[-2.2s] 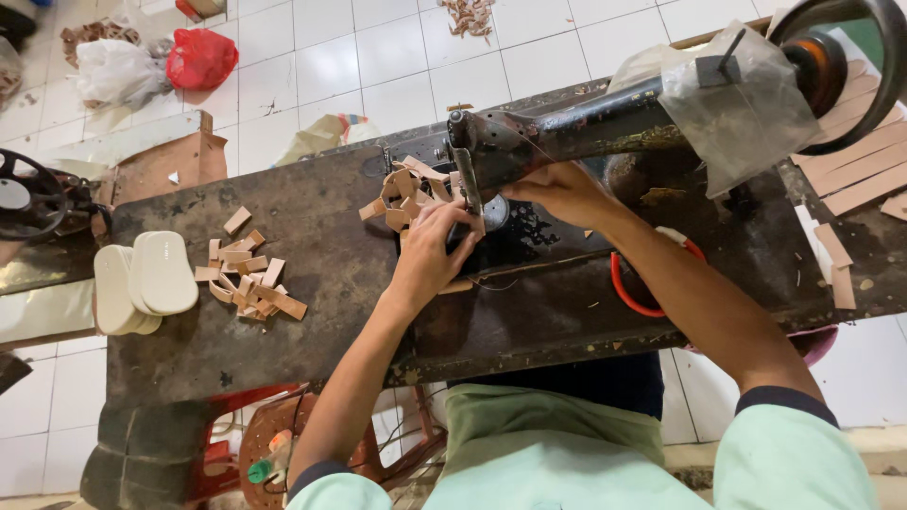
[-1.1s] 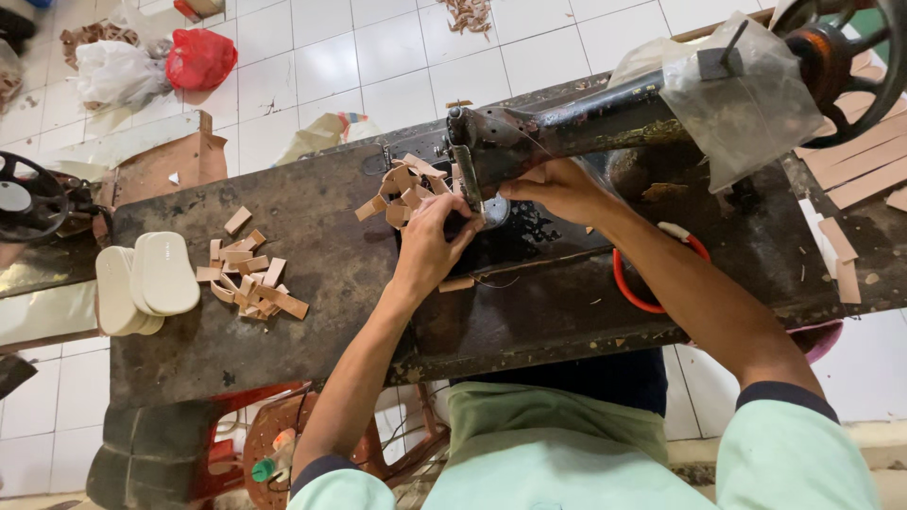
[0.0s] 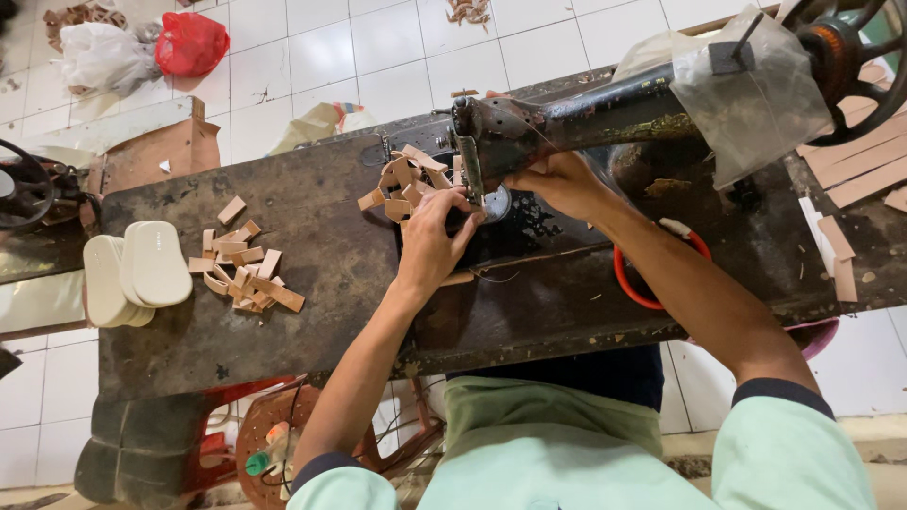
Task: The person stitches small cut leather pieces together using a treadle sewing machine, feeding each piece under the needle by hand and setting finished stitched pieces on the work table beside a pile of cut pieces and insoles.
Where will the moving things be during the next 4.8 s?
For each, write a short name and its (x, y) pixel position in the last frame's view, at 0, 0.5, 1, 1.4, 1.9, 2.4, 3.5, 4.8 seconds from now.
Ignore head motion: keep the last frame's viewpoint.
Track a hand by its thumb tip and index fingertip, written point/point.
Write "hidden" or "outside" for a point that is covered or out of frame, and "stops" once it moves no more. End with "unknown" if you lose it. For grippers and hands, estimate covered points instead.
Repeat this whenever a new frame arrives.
right hand: (510, 181)/(532, 193) (510, 182)/(528, 194) (530, 196)/(519, 170) (882, 53)/(870, 52) (769, 118)/(805, 86) (482, 123)/(466, 92) (872, 26)/(866, 32) (543, 197)/(526, 195)

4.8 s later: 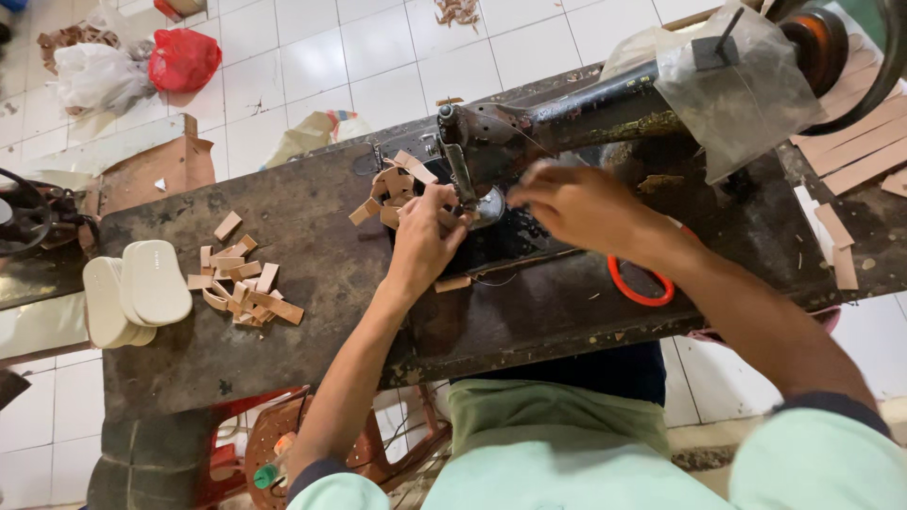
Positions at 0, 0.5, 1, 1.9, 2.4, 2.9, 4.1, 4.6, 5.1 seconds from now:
left hand: (465, 220)/(451, 199) (463, 214)/(450, 187) (276, 265)/(263, 264) (474, 229)/(473, 214) (477, 239)/(467, 221) (473, 238)/(466, 225) (469, 224)/(456, 208) stops
right hand: (537, 198)/(520, 196) (843, 41)/(846, 35) unknown

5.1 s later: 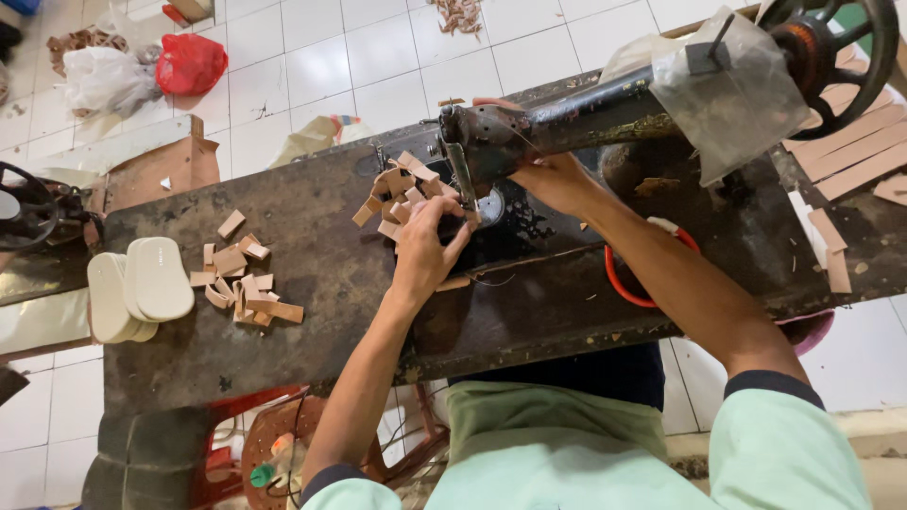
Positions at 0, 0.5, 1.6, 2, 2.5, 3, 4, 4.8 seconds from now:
small tan leather piece: (471, 218) (469, 217) (483, 210) (484, 210) (482, 210) (479, 204) (458, 216) (453, 206)
left hand: (468, 226)/(456, 213) (469, 226)/(457, 212) (480, 232)/(470, 220) (478, 238)/(477, 224) (477, 238)/(475, 219) (471, 234)/(466, 218) (466, 222)/(453, 207) (465, 216)/(446, 190)
right hand: (493, 170)/(487, 132) (509, 193)/(503, 187) (499, 149)/(491, 93) (509, 167)/(512, 161) (728, 154)/(725, 134) unknown

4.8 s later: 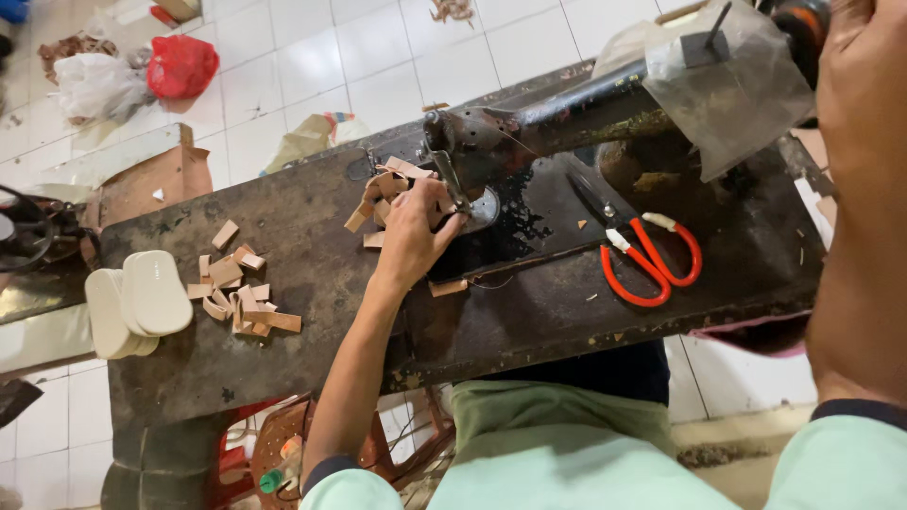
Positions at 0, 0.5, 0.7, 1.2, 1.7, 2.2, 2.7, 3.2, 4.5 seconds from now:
small tan leather piece: hidden hidden hidden (466, 236) (470, 224) (468, 224) (466, 219) (463, 214) (477, 210)
left hand: (461, 215)/(441, 190) (291, 271)/(287, 249) (278, 292)/(271, 279) (451, 238)/(451, 227) (475, 241)/(466, 228) (473, 239)/(464, 228) (469, 232)/(458, 223) (465, 225)/(456, 217) (467, 237)/(468, 213)
right hand: (863, 21)/(862, 16) (644, 207)/(645, 185) (587, 243)/(584, 213) (550, 225)/(548, 171) (483, 166)/(473, 128) (482, 183)/(477, 169) (849, 62)/(835, 65) unknown

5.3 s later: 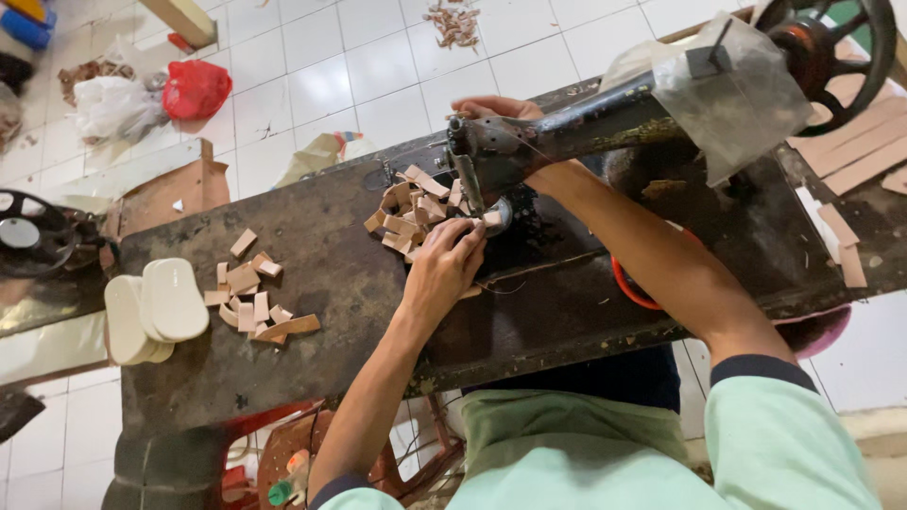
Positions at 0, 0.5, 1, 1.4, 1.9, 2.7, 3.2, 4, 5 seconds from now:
small tan leather piece: (489, 220) (490, 218) (488, 212) (488, 212) (472, 221) (465, 222) (465, 224) (460, 227) (457, 212)
left hand: (482, 245)/(482, 224) (482, 250)/(481, 230) (477, 241)/(471, 226) (476, 241)/(469, 228) (473, 232)/(465, 223) (470, 230)/(457, 212) (474, 230)/(460, 213) (473, 230)/(457, 209) (346, 245)/(338, 221)
right hand: (477, 136)/(460, 119) (680, 168)/(669, 162) (863, 21)/(859, 20) (795, 125)/(785, 105) (492, 126)/(466, 107) (854, 31)/(847, 36) (845, 74)/(869, 39) (511, 202)/(515, 201) (676, 193)/(684, 170)

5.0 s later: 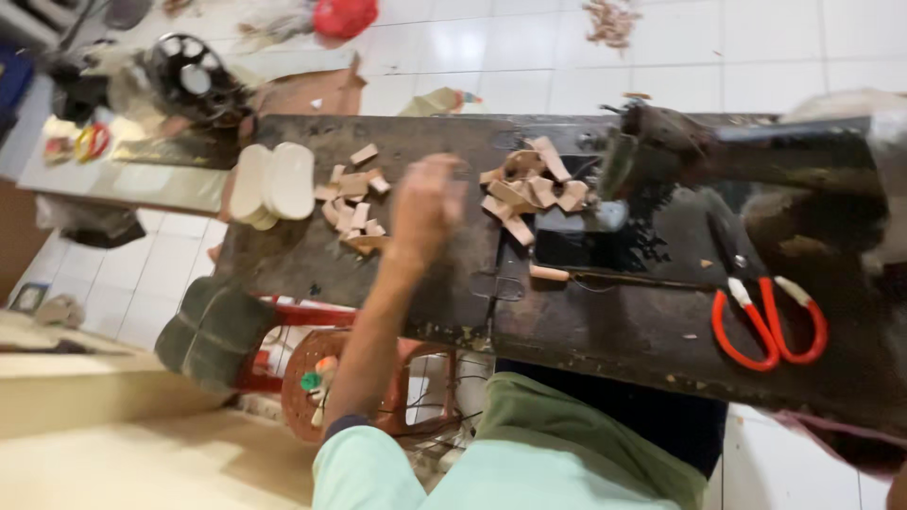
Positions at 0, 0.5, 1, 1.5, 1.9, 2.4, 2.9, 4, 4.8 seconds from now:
small tan leather piece: (364, 154) (364, 154) (364, 154) (364, 154) (453, 184) (591, 229) (588, 225) stops
left hand: (448, 191)/(452, 166) (450, 172)/(443, 147) (572, 140)/(572, 134) (503, 145)/(494, 127) (383, 147)/(384, 135) (581, 241)/(584, 225) (578, 244)/(576, 225) (572, 230)/(566, 214) (575, 227)/(565, 210)
right hand: (822, 256)/(843, 235) (591, 312)/(599, 296) (595, 309)/(603, 294) (602, 309)/(608, 293) (598, 308)/(604, 292) (617, 298)/(624, 273) (623, 172)/(644, 98) (617, 187)/(620, 184) (615, 179)/(643, 102)

